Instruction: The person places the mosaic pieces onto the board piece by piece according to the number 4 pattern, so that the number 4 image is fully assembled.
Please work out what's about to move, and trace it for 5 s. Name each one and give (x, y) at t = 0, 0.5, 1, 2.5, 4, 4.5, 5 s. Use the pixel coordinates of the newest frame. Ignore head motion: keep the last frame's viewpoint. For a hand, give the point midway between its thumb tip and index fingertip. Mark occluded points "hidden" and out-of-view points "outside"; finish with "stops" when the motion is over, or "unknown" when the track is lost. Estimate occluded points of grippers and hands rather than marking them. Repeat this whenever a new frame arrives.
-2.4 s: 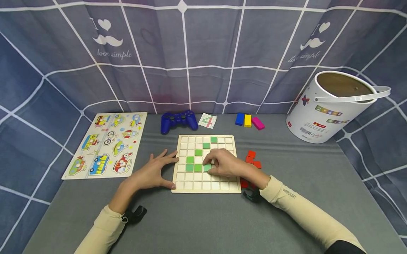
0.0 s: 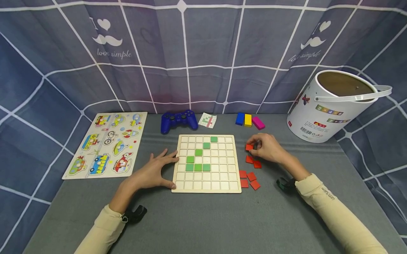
red square mosaic tile: (249, 147) (228, 144) (216, 146) stops
red square mosaic tile: (249, 159) (249, 159) (249, 159) (250, 159) (217, 152) stops
right hand: (248, 149) (226, 146) (214, 147) (248, 160) (216, 154) (213, 154) (226, 152)

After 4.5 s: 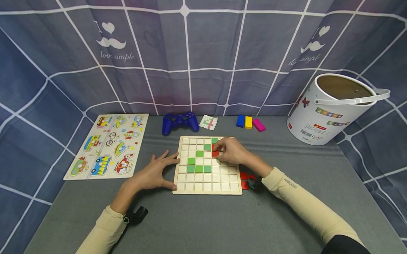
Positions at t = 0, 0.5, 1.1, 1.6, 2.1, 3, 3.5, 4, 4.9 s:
red square mosaic tile: hidden hidden (258, 165) (255, 164) (239, 162) (218, 160) (215, 161) stops
right hand: (214, 155) (227, 154) (255, 166) (254, 166) (238, 164) (215, 162) (212, 163) (229, 166) (243, 174)

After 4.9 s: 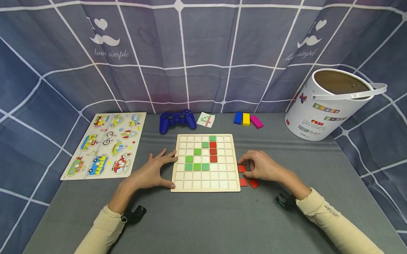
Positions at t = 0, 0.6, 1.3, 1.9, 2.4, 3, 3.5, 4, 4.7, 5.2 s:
red square mosaic tile: (242, 169) (237, 166) (220, 166) (214, 166) stops
red square mosaic tile: hidden hidden hidden hidden hidden (250, 173) (251, 168) (247, 165) (225, 172) (216, 174)
right hand: (240, 171) (236, 168) (217, 168) (212, 169) (225, 167) (246, 172) (250, 170) (246, 168) (223, 175) (214, 177)

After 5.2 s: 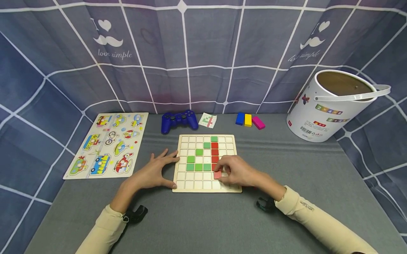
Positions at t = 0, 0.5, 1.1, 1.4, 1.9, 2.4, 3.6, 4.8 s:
red square mosaic tile: hidden hidden hidden (256, 184) (259, 180) (242, 176) (216, 184) (216, 184)
red square mosaic tile: (245, 183) (245, 183) (245, 183) (245, 183) (245, 183) (245, 183) hidden (245, 173)
right hand: (215, 177) (215, 177) (242, 178) (252, 184) (258, 183) (241, 180) (214, 188) (244, 176)

